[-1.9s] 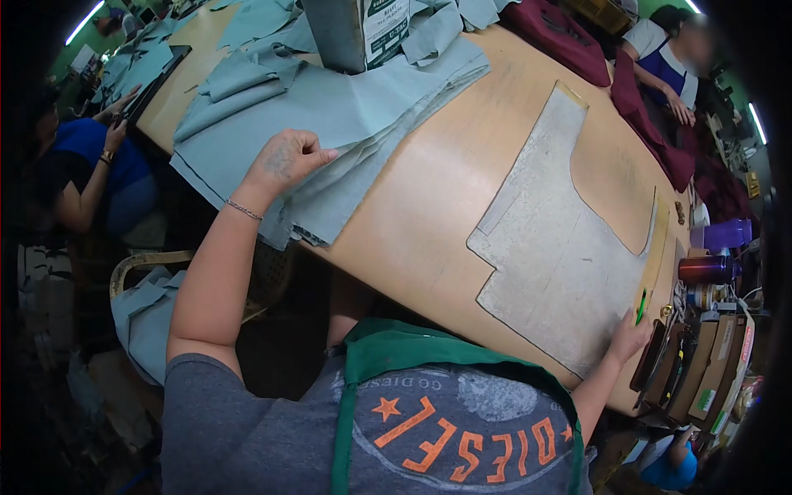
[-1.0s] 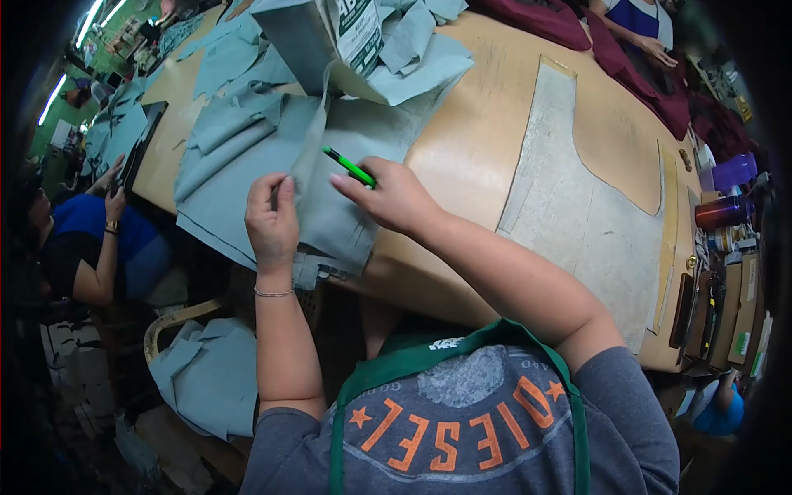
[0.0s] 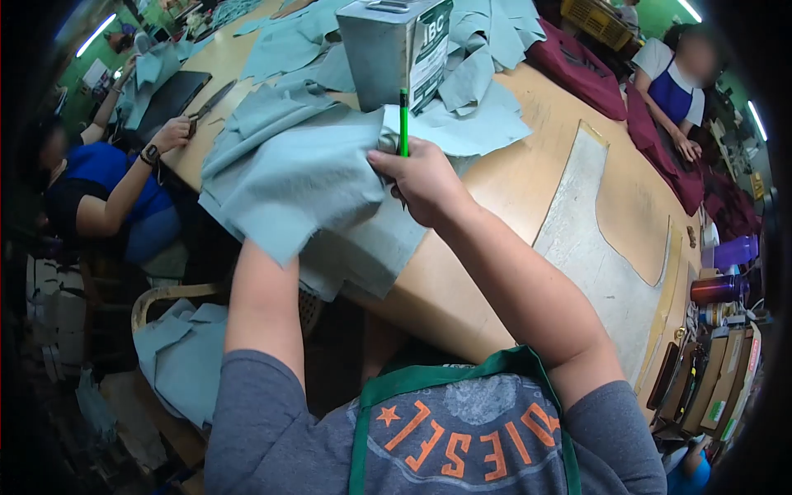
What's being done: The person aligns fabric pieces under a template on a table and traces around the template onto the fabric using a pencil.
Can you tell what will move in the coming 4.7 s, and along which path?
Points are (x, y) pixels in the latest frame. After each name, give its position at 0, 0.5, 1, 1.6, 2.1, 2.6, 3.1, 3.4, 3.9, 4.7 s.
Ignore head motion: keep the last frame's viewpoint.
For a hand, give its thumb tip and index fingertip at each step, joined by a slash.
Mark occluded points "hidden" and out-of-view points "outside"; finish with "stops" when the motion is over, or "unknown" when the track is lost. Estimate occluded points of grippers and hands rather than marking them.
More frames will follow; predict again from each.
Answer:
green pencil: (403, 130) (697, 343) (642, 382) (636, 383) (635, 382) (634, 398) (629, 394) (627, 393) hidden (648, 329)
light blue U-shaped fabric piece: (309, 179) (579, 300) (566, 307) (597, 320) (605, 316) (568, 308) (577, 307) (594, 314) (709, 175) (608, 260)
left hand: (288, 149)/(273, 141) (305, 135)/(279, 131) (461, 233)/(447, 214) (581, 220)/(580, 210) (581, 191)/(578, 189) (339, 400)/(335, 380) (516, 248)/(514, 221) (529, 261)/(512, 244) (633, 24)/(634, 32) (543, 237)/(528, 204)
right hand: (367, 156)/(371, 155) (680, 342)/(674, 333) (628, 383)/(630, 383) (624, 385)/(635, 382) (622, 386)/(632, 383) (623, 402)/(629, 404) (614, 396)/(627, 397) (616, 397)/(622, 398) (758, 266)/(760, 265) (640, 334)/(652, 324)

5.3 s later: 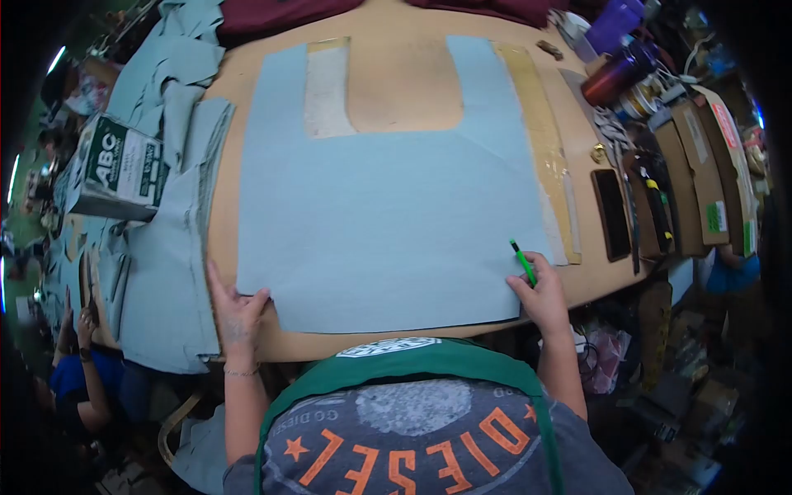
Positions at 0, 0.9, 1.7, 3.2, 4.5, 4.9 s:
green pencil: (523, 262) (524, 261) (587, 178) (720, 254) (530, 173) (531, 174)
light blue U-shaped fabric piece: (390, 223) (392, 228) (409, 213) (384, 199) (382, 129) (382, 129)
U-shaped cardboard template: (538, 142) (538, 142) (547, 161) (651, 101) (386, 209) (385, 210)
left hand: (265, 290)/(213, 260) (281, 311)/(272, 297) (379, 274)/(357, 221) (480, 281)/(485, 225) (253, 219)/(241, 194) (254, 218)/(240, 196)
right hand: (511, 279)/(521, 257) (513, 276)/(521, 258) (567, 183)/(570, 189) (707, 211)/(718, 208) (518, 181)/(536, 166) (520, 180)/(538, 165)

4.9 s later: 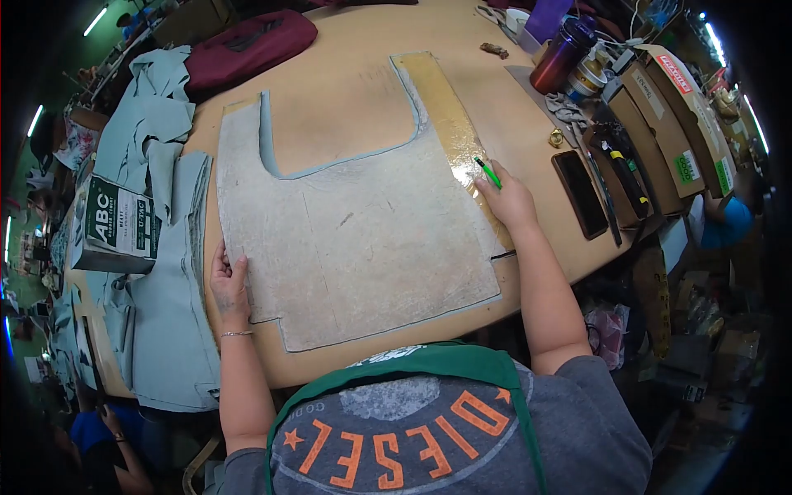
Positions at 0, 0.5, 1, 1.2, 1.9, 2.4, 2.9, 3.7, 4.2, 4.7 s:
green pencil: (489, 173) (488, 176) (484, 176) (484, 177) (493, 175) (495, 177) (492, 179) (500, 181) (502, 185) (506, 184)
U-shaped cardboard template: (359, 233) (359, 235) (357, 237) (357, 239) (345, 240) (344, 243) (358, 241) (365, 244) (344, 245) (347, 238)
left hand: (243, 257)/(227, 239) (249, 258)/(231, 241) (253, 252)/(227, 238) (255, 251)/(228, 237) (255, 253)/(226, 239) (257, 253)/(226, 238) (265, 263)/(228, 236) (271, 272)/(227, 235) stops
right hand: (478, 181)/(495, 163) (479, 182)/(494, 165) (479, 182)/(493, 170) (479, 183)/(492, 171) (480, 185)/(492, 164) (483, 186)/(499, 174) (490, 201)/(497, 180) (492, 206)/(495, 174) stops

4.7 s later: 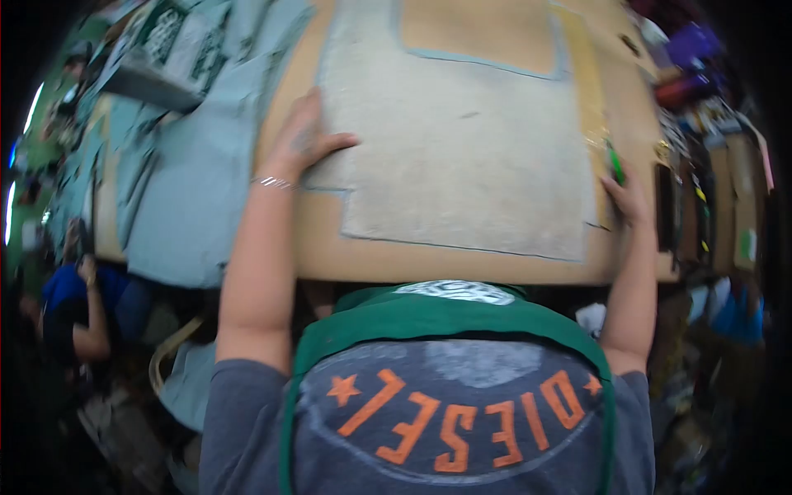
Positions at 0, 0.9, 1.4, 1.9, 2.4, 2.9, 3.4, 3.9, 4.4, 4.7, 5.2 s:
green pencil: (615, 163) (612, 164) (614, 163) (448, 153) (337, 180) (347, 177) (356, 156) (362, 171) (349, 210) (410, 222) (409, 250)
left hand: (361, 143)/(320, 85) (350, 145)/(313, 88) (350, 144)/(316, 98) (322, 163)/(300, 115) (323, 173)/(302, 114) (323, 174)/(302, 115) (332, 196)/(305, 139) unknown
right hand: (602, 177)/(612, 154) (601, 180)/(612, 151) (600, 175)/(610, 150) (434, 144)/(423, 154) (311, 189)/(317, 184) (322, 189)/(328, 186) (332, 177)/(348, 171) (335, 191)/(348, 185) (330, 229)/(338, 221) (377, 226)/(385, 216) (374, 249)/(388, 244)

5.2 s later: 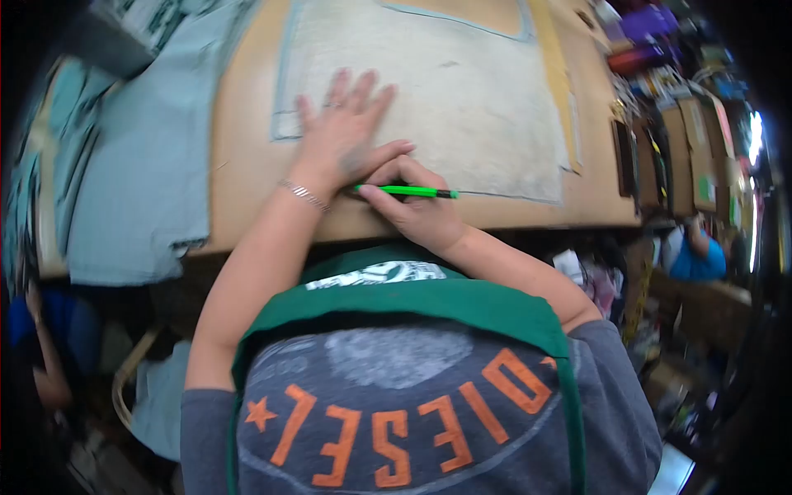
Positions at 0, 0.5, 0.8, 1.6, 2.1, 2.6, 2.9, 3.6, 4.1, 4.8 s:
green pencil: (406, 191) (584, 204) (605, 211) (588, 197) (590, 220) (595, 181) (598, 179) (575, 215) (533, 206) (555, 206)
right hand: (365, 193)/(381, 187) (562, 198)/(565, 200) (593, 195)/(594, 198) (570, 177)/(577, 178) (574, 199)/(583, 199) (578, 168)/(579, 172) (580, 169)/(583, 171) (559, 205)/(557, 204) (513, 203)/(513, 201) (537, 200)/(539, 200)

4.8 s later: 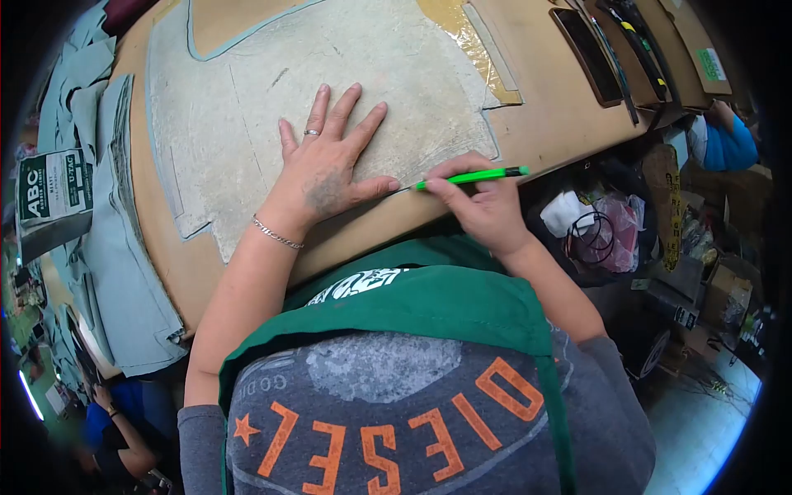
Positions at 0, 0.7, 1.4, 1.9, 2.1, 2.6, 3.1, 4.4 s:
green pencil: (471, 177) (519, 106) (171, 97) (144, 203) (151, 201) (138, 85) outside (143, 171)
left hand: (390, 187)/(380, 109) (307, 166)/(275, 120) (241, 163)/(200, 131) (227, 170)/(195, 141) (224, 168)/(195, 139) (228, 173)/(193, 141) (229, 171)/(199, 140) (231, 190)/(209, 150)
right hand: (438, 182)/(444, 179) (497, 96)/(491, 98) (168, 127)/(176, 114) (154, 225)/(153, 211) (162, 224)/(161, 210) (139, 110)/(144, 94) (151, 13)/(157, 4) (151, 194)/(148, 181)

